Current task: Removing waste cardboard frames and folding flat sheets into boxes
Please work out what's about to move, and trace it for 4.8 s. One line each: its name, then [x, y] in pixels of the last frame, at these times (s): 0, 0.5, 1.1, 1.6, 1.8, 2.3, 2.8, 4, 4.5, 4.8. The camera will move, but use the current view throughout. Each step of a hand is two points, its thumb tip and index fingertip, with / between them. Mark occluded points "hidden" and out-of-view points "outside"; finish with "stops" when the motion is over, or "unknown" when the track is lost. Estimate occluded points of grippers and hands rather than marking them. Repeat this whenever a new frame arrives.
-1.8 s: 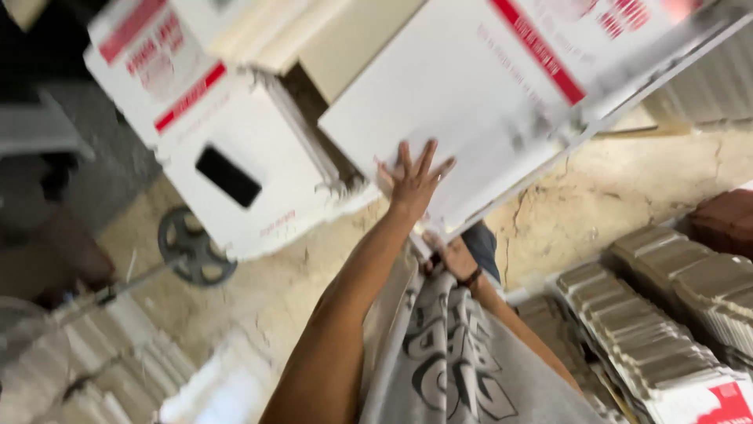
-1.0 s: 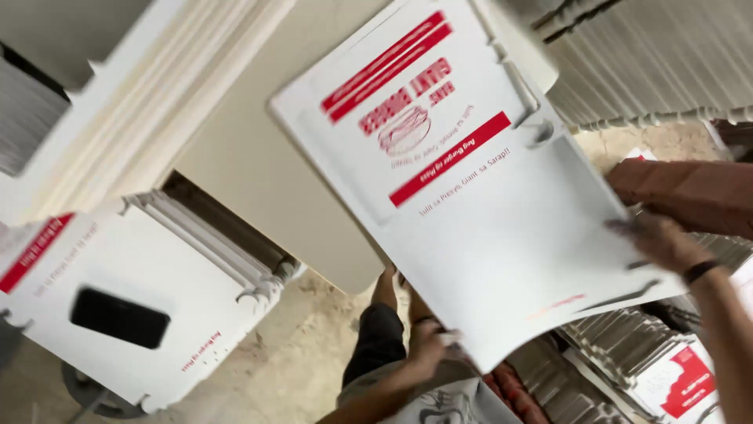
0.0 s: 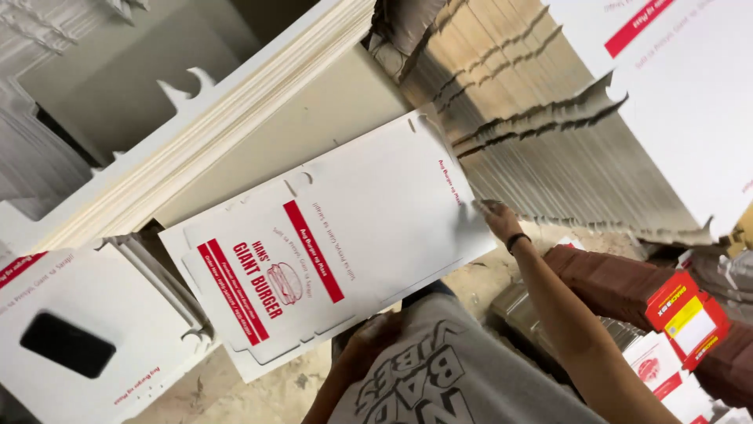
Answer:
stack of printed burger box sheets: [335, 241] [332, 228] [333, 217] [320, 221] [322, 220] [330, 214] [337, 219] [343, 217] [336, 222] [340, 226]
bunch of white waste cardboard frames: hidden hidden hidden hidden hidden hidden hidden [401, 277] [385, 282] [395, 281]
left hand: [384, 314]/[394, 315] [437, 200]/[426, 154] [434, 194]/[428, 148] [451, 198]/[440, 153] [449, 196]/[440, 153] [445, 194]/[447, 156] [411, 229]/[405, 192] [303, 286]/[278, 276] [225, 311]/[237, 294] [269, 335]/[276, 320]
right hand: [474, 200]/[482, 200] [445, 151]/[448, 151] [459, 159]/[468, 173] [469, 199]/[484, 206] [468, 184]/[470, 200] [464, 187]/[474, 206] [469, 202]/[463, 219] [402, 278]/[402, 286] [444, 149]/[452, 139] [458, 146]/[464, 141]

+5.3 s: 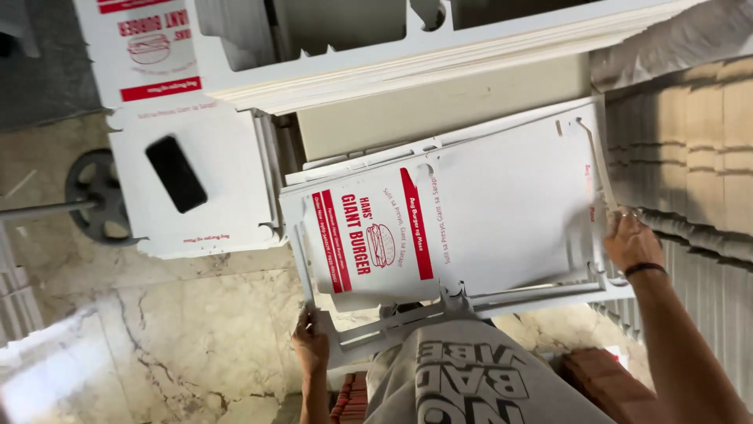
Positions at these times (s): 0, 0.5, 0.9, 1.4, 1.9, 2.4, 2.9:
stack of printed burger box sheets: [453, 214] [456, 225] [465, 230] [464, 226] [461, 233] stops
bunch of white waste cardboard frames: [459, 309] [464, 317] [478, 325] [481, 305] [467, 294] [460, 294] [471, 299]
left hand: [313, 315]/[306, 301] [311, 308]/[304, 294] [310, 293]/[302, 272] [309, 280]/[296, 264] [374, 322]/[349, 279] [361, 309]/[368, 291] [357, 312]/[372, 295]
right hand: [617, 215]/[621, 216] [624, 229]/[630, 232] [642, 239]/[654, 240] [645, 205]/[664, 204] [611, 218]/[630, 213] [534, 307]/[541, 273] [546, 296]/[538, 284]

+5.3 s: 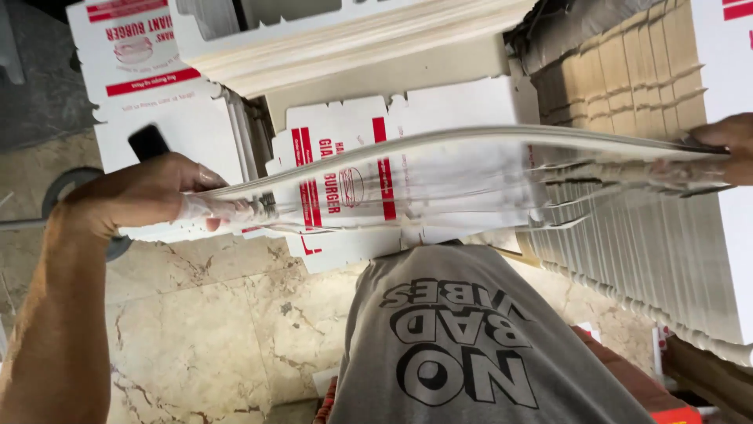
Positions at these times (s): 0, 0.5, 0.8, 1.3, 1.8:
bunch of white waste cardboard frames: [435, 147] [433, 158] [420, 128] [412, 154] [346, 125]
left hand: [215, 224]/[232, 214] [212, 204]/[214, 219] [207, 180]/[226, 185] [211, 194]/[265, 195] [240, 107]/[184, 177]

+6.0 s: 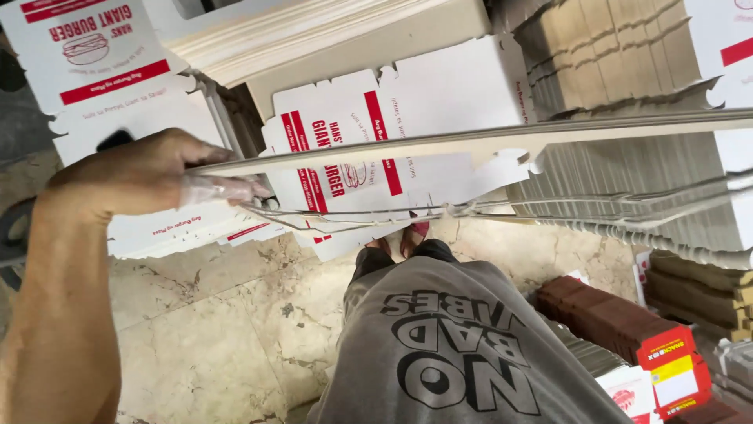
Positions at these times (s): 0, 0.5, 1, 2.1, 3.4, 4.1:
bunch of white waste cardboard frames: [482, 153] [478, 117] [448, 183] [440, 215] [419, 214] [425, 215]
left hand: [212, 192]/[243, 195] [260, 171]/[258, 177] [237, 224]/[240, 218] [274, 134]/[263, 111] [266, 126]/[271, 117] [322, 104]/[331, 93]

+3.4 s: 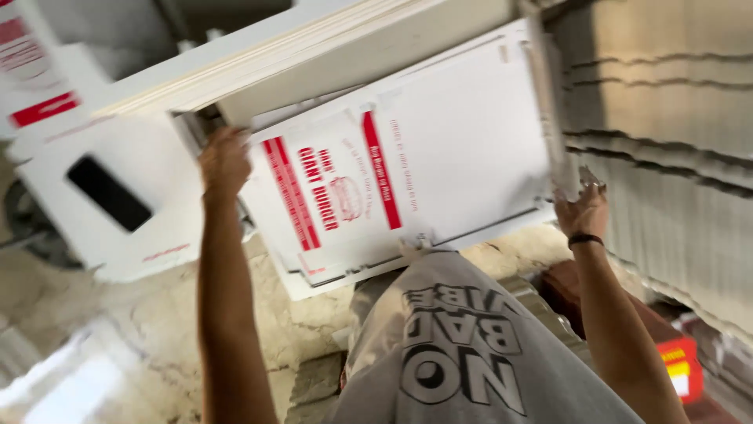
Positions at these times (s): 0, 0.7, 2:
left hand: [244, 143]/[250, 132] [309, 116]/[319, 101] [256, 157]/[270, 129]

